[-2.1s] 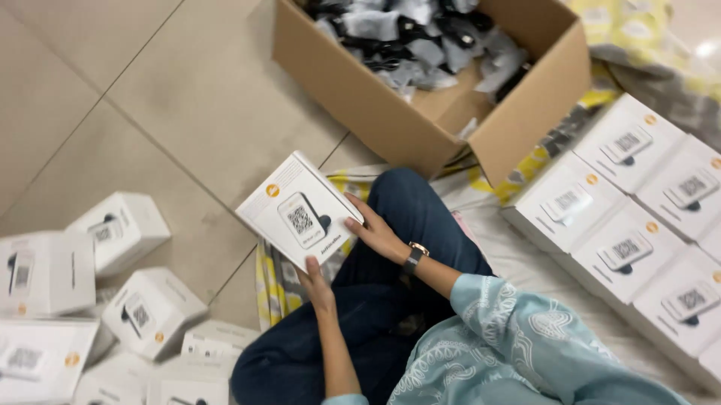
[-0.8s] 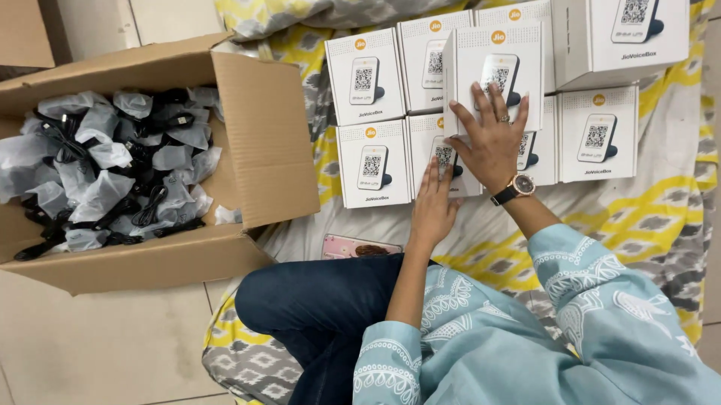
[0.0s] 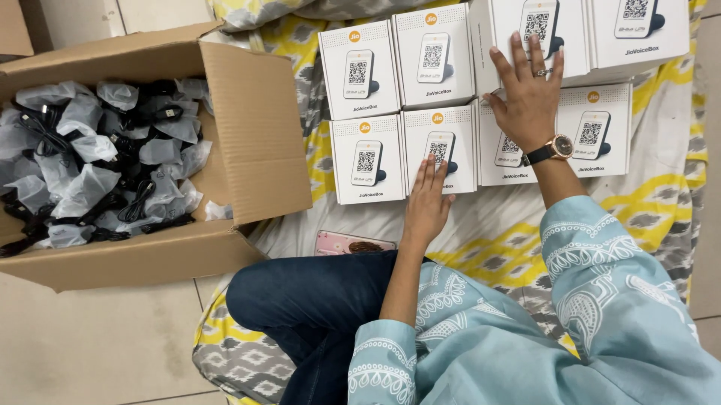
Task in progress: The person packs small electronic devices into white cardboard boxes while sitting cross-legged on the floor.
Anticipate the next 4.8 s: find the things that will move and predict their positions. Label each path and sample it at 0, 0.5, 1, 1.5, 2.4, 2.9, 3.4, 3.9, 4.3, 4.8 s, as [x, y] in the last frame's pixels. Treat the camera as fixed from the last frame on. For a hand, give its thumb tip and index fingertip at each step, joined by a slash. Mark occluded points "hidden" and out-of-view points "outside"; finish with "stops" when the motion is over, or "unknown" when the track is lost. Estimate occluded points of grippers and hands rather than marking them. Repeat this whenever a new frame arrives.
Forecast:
left hand: [453, 196]/[443, 162] [449, 198]/[443, 164] [447, 200]/[442, 165] [455, 215]/[439, 173] outside outside outside [209, 386]/[232, 374] [199, 395]/[229, 369] [227, 401]/[237, 384]
right hand: [484, 98]/[496, 55] [484, 93]/[514, 34] [547, 64]/[617, 21] [549, 65]/[613, 28] outside outside outside [211, 347]/[220, 342] [206, 348]/[215, 339] [197, 338]/[209, 342]

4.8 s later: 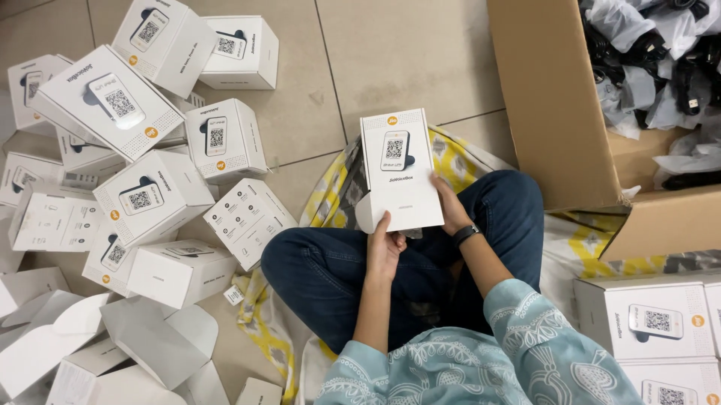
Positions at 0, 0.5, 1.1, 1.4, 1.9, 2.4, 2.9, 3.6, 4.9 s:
white JioVoiceBox carton: [398, 169] [388, 159] [393, 179] [386, 160] [386, 160] [388, 161] [386, 159] [388, 161] [395, 144]
left hand: [384, 212]/[392, 214] [363, 184]/[388, 189] [384, 223]/[409, 238] [379, 138]/[358, 114] [390, 175]/[385, 137] [392, 174]/[389, 154] [392, 182]/[392, 181] [391, 178]/[393, 172] [616, 159]/[606, 156]
right hand: [435, 174]/[417, 175] [406, 206]/[411, 205] [392, 214]/[388, 219] [386, 216]/[396, 180] [391, 209]/[397, 188] [391, 207]/[398, 198] [391, 206]/[397, 202] [391, 206]/[398, 200] [611, 87]/[627, 79]

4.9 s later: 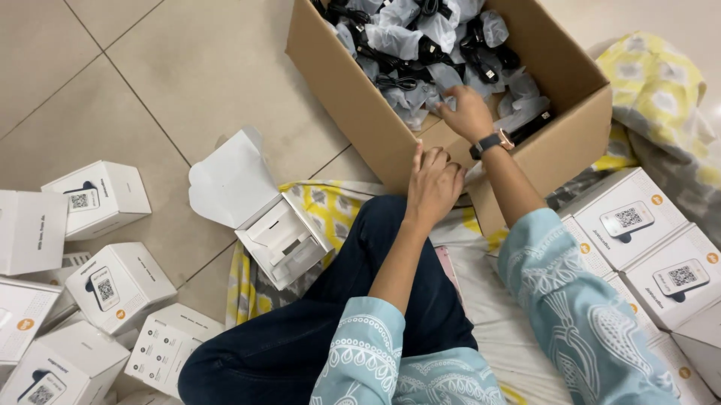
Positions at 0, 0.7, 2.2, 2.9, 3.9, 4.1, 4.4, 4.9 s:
power adapter in translucent wrap: hidden hidden hidden hidden [414, 111] [401, 118] [399, 109] [412, 106]
left hand: [463, 172]/[457, 170] [460, 169]/[455, 161] [453, 171]/[449, 164] [451, 172]/[447, 166] [438, 153]/[423, 127] [424, 140]/[412, 118] [416, 145]/[413, 127] [428, 134]/[404, 100]
right hand: [440, 104]/[449, 92] [431, 103]/[444, 92] [411, 134]/[422, 116] [427, 153]/[431, 149] [416, 98]/[413, 106] [407, 113]/[408, 112] [410, 123]/[424, 91] [418, 108]/[416, 107]

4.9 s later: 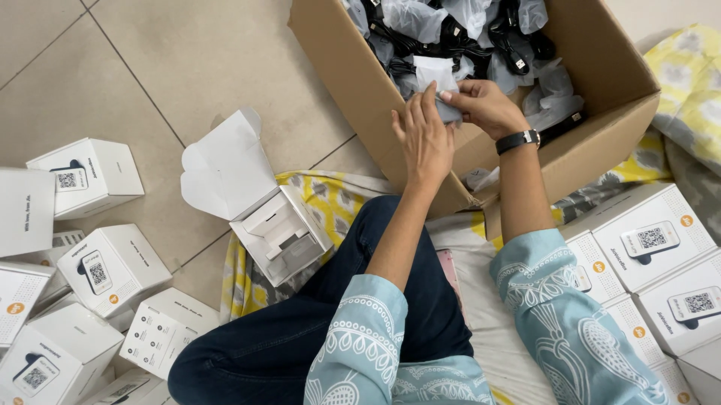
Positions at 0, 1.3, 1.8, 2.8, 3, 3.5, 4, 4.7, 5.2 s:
power adapter in translucent wrap: [439, 92] [445, 106] [445, 105] [356, 161] [266, 238] [284, 280] [279, 284] [254, 285] [247, 291]
coiled black USB cable: [402, 69] [402, 69] [410, 60] [435, 153] outside outside outside outside [172, 380]
left hand: [454, 126]/[434, 87] [460, 127]/[439, 102] [460, 126]/[439, 104] [365, 175]/[356, 157] [282, 245]/[271, 232] [297, 289]/[274, 274] [294, 293]/[269, 280] [273, 291]/[254, 283] [258, 295]/[248, 290]
right hand: [446, 95]/[442, 93] [429, 91]/[425, 81] [420, 93]/[423, 81] [489, 83]/[508, 94] [464, 339]/[426, 310] outside outside outside/[283, 393] [289, 221]/[298, 218]

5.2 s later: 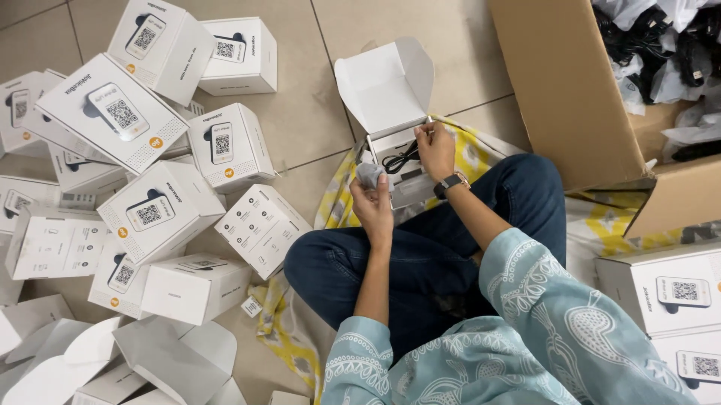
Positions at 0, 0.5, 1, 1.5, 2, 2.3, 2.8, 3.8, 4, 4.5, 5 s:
power adapter in translucent wrap: [370, 173] [373, 174] [406, 163] [406, 159] [403, 170] [409, 176] [392, 176] [406, 161] stops
left hand: [383, 178]/[367, 175] [388, 177]/[370, 174] [406, 189]/[392, 162] [401, 185]/[398, 176] [413, 192]/[389, 155] [415, 198]/[402, 166] [406, 191]/[381, 168] [405, 171]/[402, 145] [403, 171]/[399, 146] [400, 170]/[398, 147] [402, 167]/[389, 150]
right hand: [418, 129]/[425, 131] [409, 153]/[412, 144] [405, 170]/[404, 169] [408, 176]/[406, 174] [412, 189]/[414, 189] [411, 192]/[409, 184] [420, 178]/[420, 162] [415, 194]/[417, 171] stops

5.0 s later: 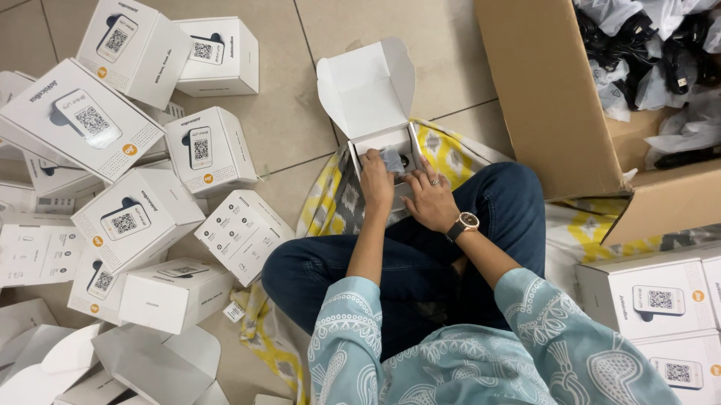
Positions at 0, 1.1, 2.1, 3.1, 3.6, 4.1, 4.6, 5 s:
left hand: [390, 171]/[377, 155] [386, 192]/[385, 188] [391, 172]/[382, 175] [394, 178]/[385, 175] [397, 180]/[385, 183] [402, 163]/[383, 163] [395, 197]/[395, 150] [387, 179]/[384, 148]
right hand: [403, 200]/[406, 176] [403, 200]/[407, 174] [405, 198]/[418, 162] [403, 202]/[428, 159] [402, 204]/[435, 158] [402, 203]/[435, 158] [416, 192]/[435, 154] [420, 194]/[430, 152]

